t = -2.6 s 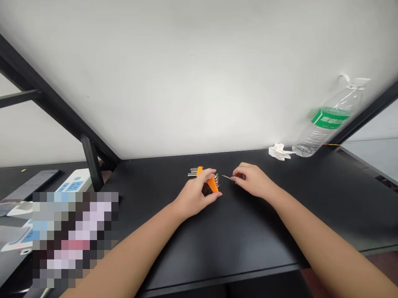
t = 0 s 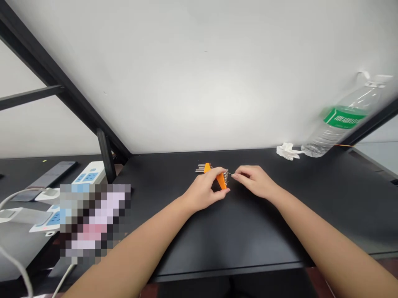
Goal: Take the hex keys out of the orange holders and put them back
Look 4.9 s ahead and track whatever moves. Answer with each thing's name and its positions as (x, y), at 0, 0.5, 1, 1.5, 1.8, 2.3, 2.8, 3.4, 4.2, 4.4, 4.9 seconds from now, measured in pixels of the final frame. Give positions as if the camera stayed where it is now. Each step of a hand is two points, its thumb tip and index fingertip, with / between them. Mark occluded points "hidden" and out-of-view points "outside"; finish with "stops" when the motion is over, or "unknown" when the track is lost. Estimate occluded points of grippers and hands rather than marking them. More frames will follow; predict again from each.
orange hex key holder: (221, 180) (219, 175) (219, 179) (220, 180) (223, 185) (224, 186) (223, 181) (225, 180) (245, 171) (252, 167) (253, 166)
tiny silver hex key: hidden (237, 177) (232, 180) (227, 184) (230, 185) hidden hidden hidden hidden hidden hidden
left hand: (227, 191)/(226, 172) (225, 183)/(228, 180) (224, 184)/(225, 175) (224, 187)/(226, 179) (228, 191)/(231, 180) (228, 194)/(231, 181) (230, 192)/(228, 169) (232, 192)/(231, 169) (213, 177)/(212, 158) (206, 177)/(208, 163) (207, 174)/(208, 165)
right hand: (234, 177)/(238, 182) (244, 181)/(245, 184) (242, 186)/(240, 187) (236, 183)/(232, 190) (232, 183)/(231, 181) (226, 190)/(232, 188) (226, 187)/(231, 189) (226, 185)/(221, 175) (240, 175)/(245, 174) (248, 169)/(251, 168) (247, 165)/(247, 159)

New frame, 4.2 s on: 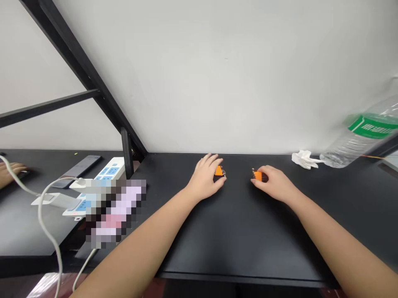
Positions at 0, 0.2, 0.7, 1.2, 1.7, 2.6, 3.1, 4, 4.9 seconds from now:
orange hex key holder: (258, 175) (266, 172) stops
orange hex key holder: (219, 171) (219, 171) (219, 172) (224, 175) (232, 178) (230, 178) (230, 177) (224, 175) (230, 175)
largest silver hex key: hidden hidden hidden hidden hidden (230, 186) (228, 188) (239, 180) (240, 184)
left hand: (225, 179)/(224, 160) (218, 179)/(220, 164) (219, 176)/(220, 167) (222, 181)/(227, 171) (231, 180)/(233, 174) (233, 179)/(234, 174) (235, 178)/(233, 174) (223, 177)/(222, 169) (232, 174)/(228, 169)
right hand: (253, 180)/(257, 178) (261, 174)/(264, 173) (260, 169)/(260, 163) (234, 186)/(232, 179) (238, 183)/(236, 185) (237, 182)/(234, 182) (240, 179)/(233, 180) (249, 182)/(246, 181) (244, 184)/(239, 177)

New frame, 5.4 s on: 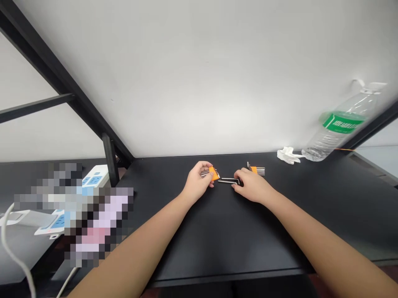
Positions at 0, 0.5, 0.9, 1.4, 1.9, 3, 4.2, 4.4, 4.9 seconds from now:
orange hex key holder: (214, 174) (222, 178) (214, 174) (219, 178) (214, 176) (223, 180) (215, 175) (218, 177) (225, 180)
left hand: (214, 174)/(212, 167) (225, 178)/(220, 173) (215, 175)/(213, 168) (222, 177)/(219, 171) (215, 179)/(214, 171) (224, 181)/(224, 177) (216, 174)/(215, 169) (220, 177)/(219, 172) (228, 182)/(226, 177)
right hand: (235, 184)/(236, 181) (228, 182)/(228, 179) (238, 177)/(234, 177) (230, 179)/(229, 177) (237, 176)/(234, 177) (227, 181)/(227, 177) (237, 187)/(234, 184) (233, 180)/(234, 182) (229, 181)/(227, 176)

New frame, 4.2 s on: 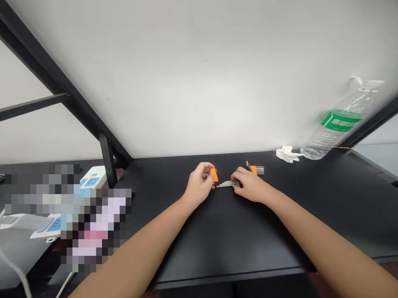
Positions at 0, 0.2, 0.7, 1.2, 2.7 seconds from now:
orange hex key holder: (214, 175) (218, 177) (224, 180) (218, 177) (216, 178)
small silver hex key: hidden hidden (228, 175) (231, 174) (234, 181)
left hand: (215, 174)/(214, 169) (219, 177)/(218, 172) (227, 182)/(226, 177) (219, 179)/(218, 173) (216, 181)/(216, 174)
right hand: (237, 187)/(233, 184) (233, 180)/(234, 182) (228, 181)/(226, 176) (240, 176)/(235, 175) (245, 173)/(239, 174)

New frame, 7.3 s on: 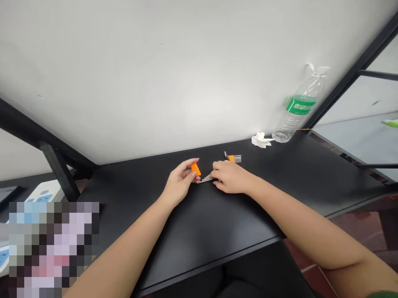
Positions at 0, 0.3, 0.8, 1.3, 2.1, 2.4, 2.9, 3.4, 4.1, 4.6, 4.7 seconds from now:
orange hex key holder: (196, 170) (194, 168) (198, 170) (199, 173) (199, 171) (199, 173) (204, 174) (203, 174) (201, 177) (200, 176) (199, 175)
largest silver hex key: (207, 180) (209, 186) (209, 172) (206, 177) (207, 175) (207, 177) hidden hidden (207, 185) stops
large silver hex key: hidden (210, 178) (210, 178) (213, 177) (211, 168) (212, 171) (209, 176) hidden hidden hidden hidden
left hand: (200, 170)/(199, 159) (198, 169)/(196, 161) (202, 171)/(198, 165) (203, 172)/(199, 166) (202, 171)/(197, 169) (204, 173)/(198, 171) (208, 176)/(203, 174) (207, 182)/(206, 164) (203, 185)/(206, 170) (201, 183)/(204, 168) (200, 182)/(203, 168)
right hand: (216, 181)/(216, 181) (219, 182)/(217, 184) (216, 171)/(214, 175) (218, 176)/(216, 179) (220, 169)/(220, 170) (219, 170)/(217, 173) (204, 181)/(209, 176) (205, 176)/(210, 177) (217, 164)/(219, 169) (223, 179)/(223, 181) (225, 182)/(226, 182)

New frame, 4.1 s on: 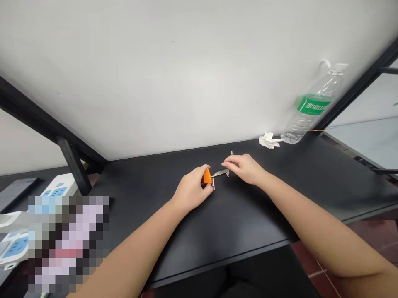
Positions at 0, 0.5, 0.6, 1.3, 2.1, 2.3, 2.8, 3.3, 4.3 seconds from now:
orange hex key holder: (207, 176) (205, 174) (205, 174) (208, 176) (207, 175) (206, 175) (209, 176) (210, 180) (199, 170)
largest silver hex key: (213, 184) (211, 183) (210, 183) (214, 182) (215, 179) (213, 179) (215, 181) (213, 179) (208, 174)
left hand: (208, 184)/(211, 169) (206, 182)/(210, 167) (205, 181)/(209, 167) (207, 182)/(211, 170) (208, 181)/(209, 169) (207, 180)/(208, 168) (208, 182)/(212, 171) (209, 185)/(211, 180) (205, 175)/(203, 165)
right hand: (223, 164)/(225, 169) (229, 179)/(228, 180) (230, 182)/(231, 182) (228, 180)/(223, 181) (226, 180)/(224, 179) (226, 178)/(224, 178) (226, 177)/(225, 179) (214, 177)/(216, 178) (228, 174)/(229, 179)

